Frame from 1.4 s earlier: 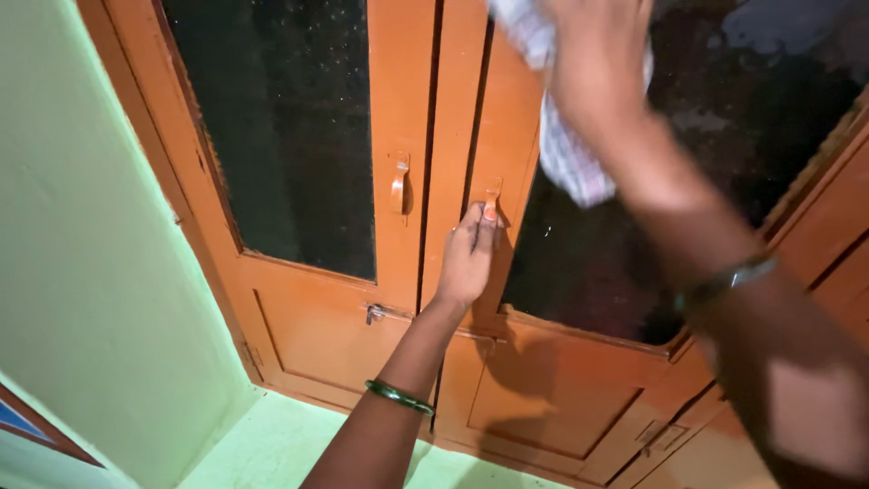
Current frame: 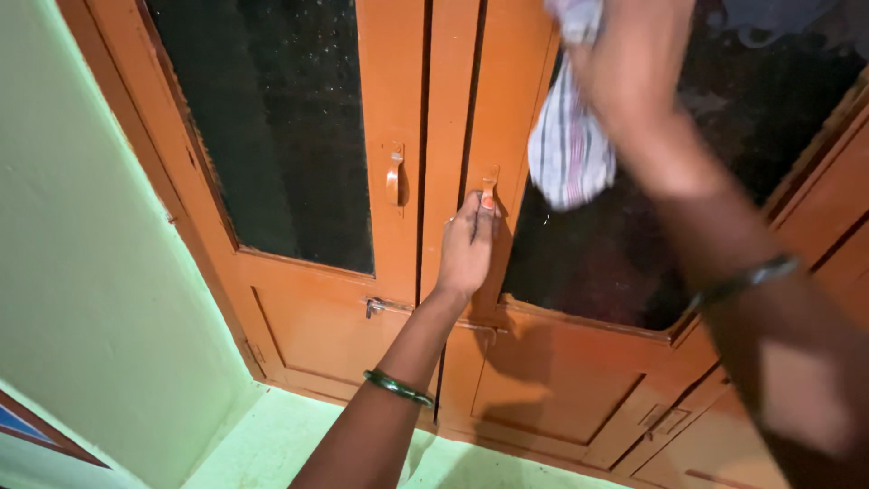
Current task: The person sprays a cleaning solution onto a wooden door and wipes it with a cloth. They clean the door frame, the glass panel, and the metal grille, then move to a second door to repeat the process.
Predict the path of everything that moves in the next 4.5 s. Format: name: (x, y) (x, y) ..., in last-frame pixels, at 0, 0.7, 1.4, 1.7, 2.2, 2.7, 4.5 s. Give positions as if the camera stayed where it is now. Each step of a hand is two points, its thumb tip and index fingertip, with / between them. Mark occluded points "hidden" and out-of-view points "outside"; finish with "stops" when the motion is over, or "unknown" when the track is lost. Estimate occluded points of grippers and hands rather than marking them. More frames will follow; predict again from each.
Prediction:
white plaid cloth: (573, 115) (678, 121) (670, 207) (590, 261) (608, 304) outside hidden
right hand: (567, 34)/outside (694, 71)/outside (667, 234)/(692, 169) (622, 290)/(574, 235) (621, 342)/(600, 284) outside unknown

